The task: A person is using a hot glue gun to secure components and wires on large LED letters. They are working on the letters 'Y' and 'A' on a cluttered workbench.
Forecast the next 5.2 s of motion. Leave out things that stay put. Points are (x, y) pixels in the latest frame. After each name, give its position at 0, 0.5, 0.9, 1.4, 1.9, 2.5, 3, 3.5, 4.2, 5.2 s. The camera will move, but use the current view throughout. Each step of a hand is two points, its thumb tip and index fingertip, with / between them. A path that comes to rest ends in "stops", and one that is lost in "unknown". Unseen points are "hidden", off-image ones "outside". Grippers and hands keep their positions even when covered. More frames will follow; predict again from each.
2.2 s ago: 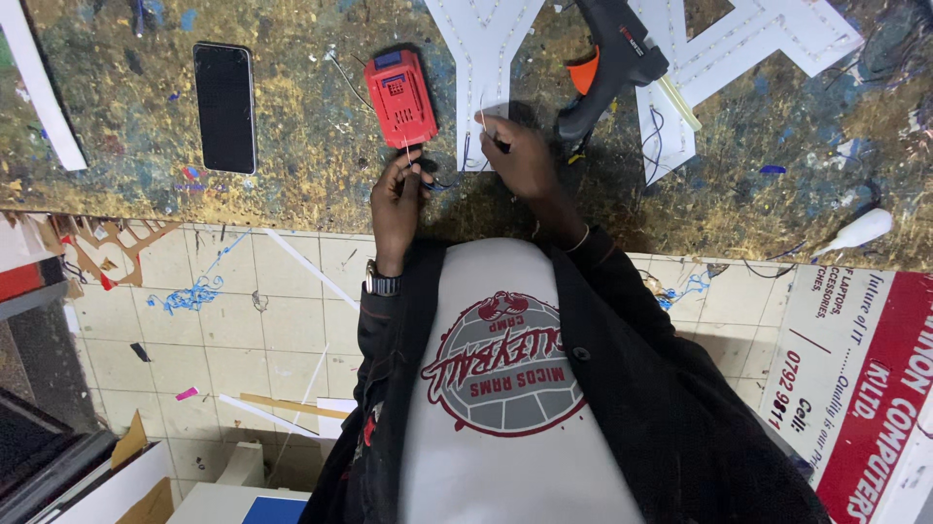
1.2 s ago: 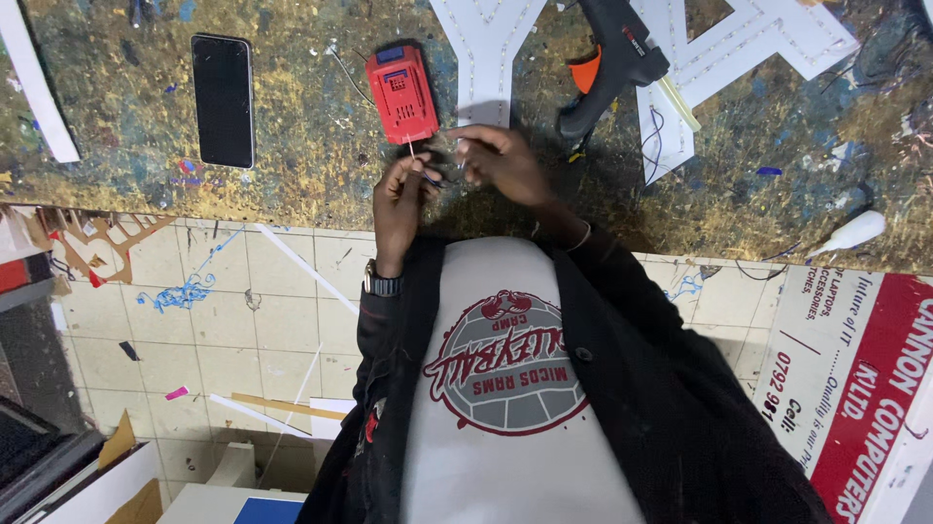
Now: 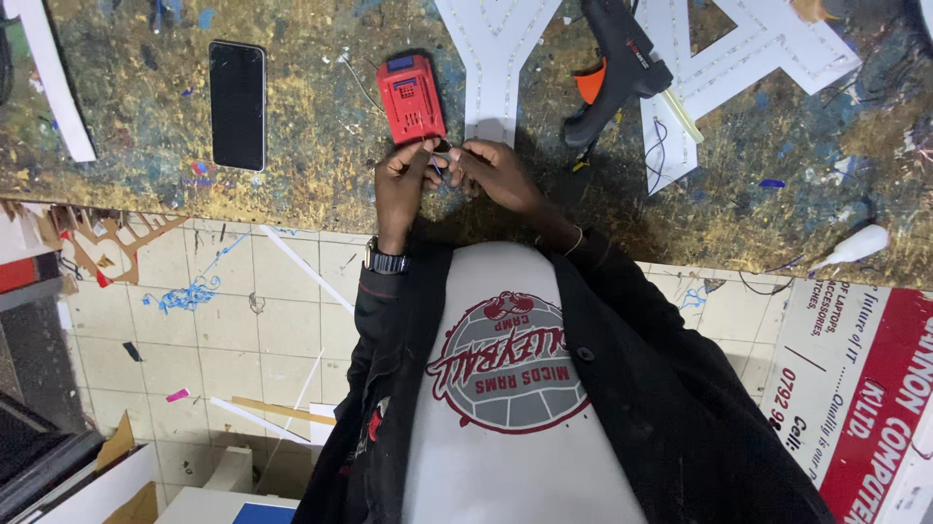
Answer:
left hand: (428, 145)/(438, 141) (432, 142)/(447, 150) (425, 149)/(439, 161) (424, 152)/(431, 163) (427, 151)/(430, 171) (428, 155)/(427, 172) (423, 150)/(428, 169) (424, 151)/(431, 164) (429, 145)/(442, 147) (413, 155)/(400, 158)
right hand: (456, 149)/(451, 171) (444, 140)/(445, 166) (414, 136)/(437, 171) (412, 142)/(441, 168) (408, 138)/(430, 163) (407, 137)/(433, 165) (410, 142)/(430, 166) (408, 139)/(431, 166) (489, 109)/(482, 131) (455, 161)/(458, 155)

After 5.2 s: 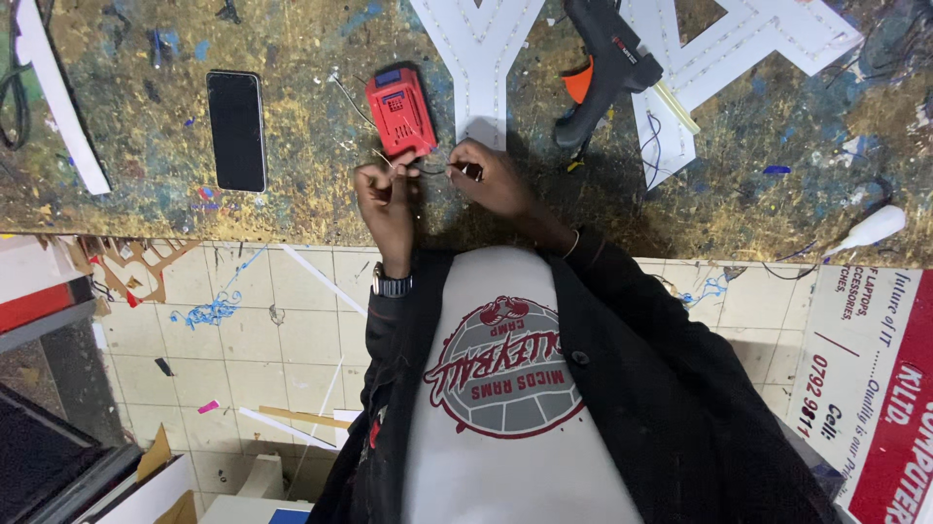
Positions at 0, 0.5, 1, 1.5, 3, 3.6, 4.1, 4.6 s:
thin blue and black lead wires: (429, 170) (420, 163) (424, 165) (421, 161) (412, 150) (425, 162) (437, 173) (438, 174)
left hand: (402, 166)/(390, 171) (397, 160)/(387, 162) (408, 162)/(407, 158) (418, 158)/(418, 153) (412, 155)/(413, 157) (412, 151)/(407, 164) stops
right hand: (446, 169)/(448, 163) (432, 164)/(436, 164) (435, 153)/(429, 167) (432, 159)/(429, 173) (400, 149)/(425, 175) (397, 145)/(418, 171) (464, 125)/(459, 146) (506, 135)/(500, 155)

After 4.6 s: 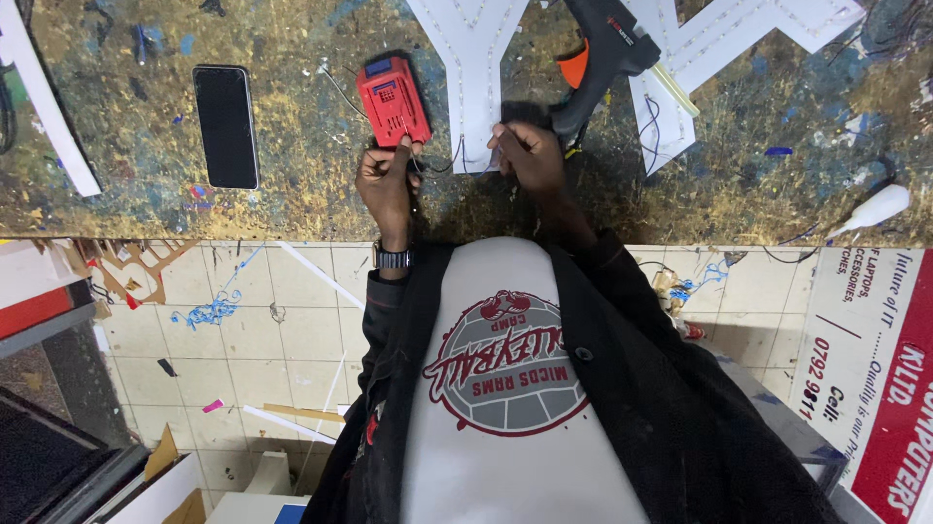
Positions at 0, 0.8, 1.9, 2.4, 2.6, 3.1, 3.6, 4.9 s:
thin blue and black lead wires: (432, 166) (427, 171) (421, 151) (409, 157) (409, 158) (408, 153) stops
left hand: (407, 139)/(397, 156) (402, 135)/(396, 153) (408, 138)/(410, 145) (390, 149)/(397, 151) (391, 148)/(399, 150) stops
right hand: (500, 125)/(494, 145) (485, 154)/(492, 174) (436, 157)/(434, 170) (421, 140)/(427, 167) (415, 142)/(428, 162) (410, 139)/(434, 163) stops

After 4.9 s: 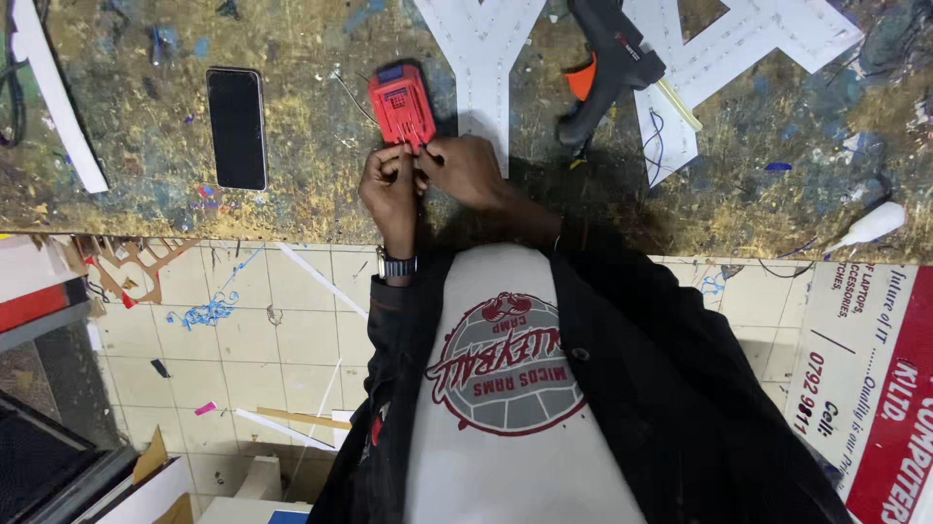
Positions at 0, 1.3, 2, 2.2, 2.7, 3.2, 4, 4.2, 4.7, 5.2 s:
thin blue and black lead wires: (415, 153) hidden (434, 179) (432, 181) (435, 178) stops
left hand: (404, 147)/(405, 151) (407, 152)/(410, 154) (408, 169)/(407, 173) (410, 169)/(411, 177) (410, 163)/(413, 175) stops
right hand: (414, 146)/(444, 172) (415, 154)/(435, 173) (520, 146)/(512, 137) (602, 103)/(609, 111) (599, 99)/(634, 89) (606, 102)/(631, 95) stops

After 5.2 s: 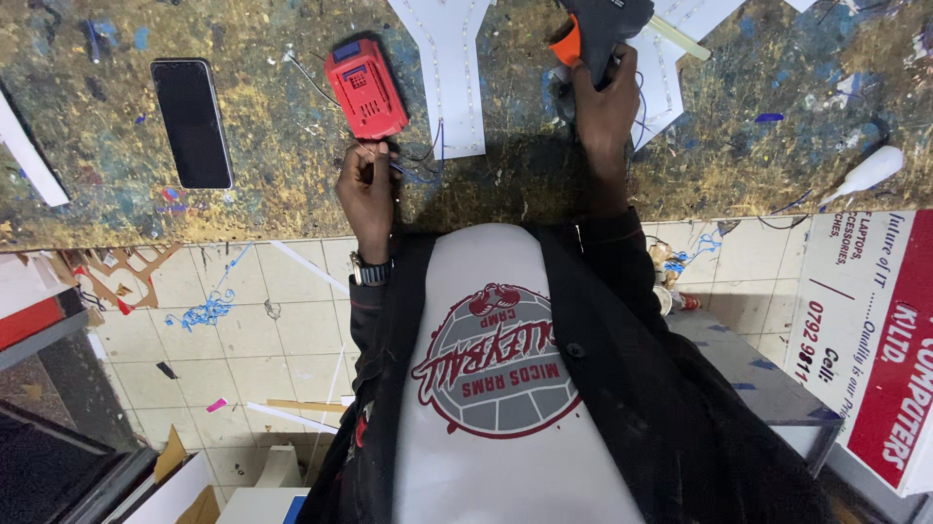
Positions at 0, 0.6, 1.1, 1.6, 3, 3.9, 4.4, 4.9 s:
thin blue and black lead wires: (410, 164) (409, 165) (407, 165) (401, 158) (384, 156) (375, 137) stops
left hand: (380, 147)/(386, 158) (379, 146)/(383, 160) (373, 145)/(383, 159) (373, 147)/(387, 155) (358, 142)/(362, 142) (367, 130)/(360, 129) (365, 123)/(366, 131) (363, 120)/(369, 132)
right hand: (577, 61)/(602, 54) (577, 59)/(601, 51) (576, 60)/(602, 54) (533, 94)/(567, 63) (391, 126)/(395, 119) (378, 127)/(391, 136) (378, 121)/(393, 136) (375, 113)/(393, 134)

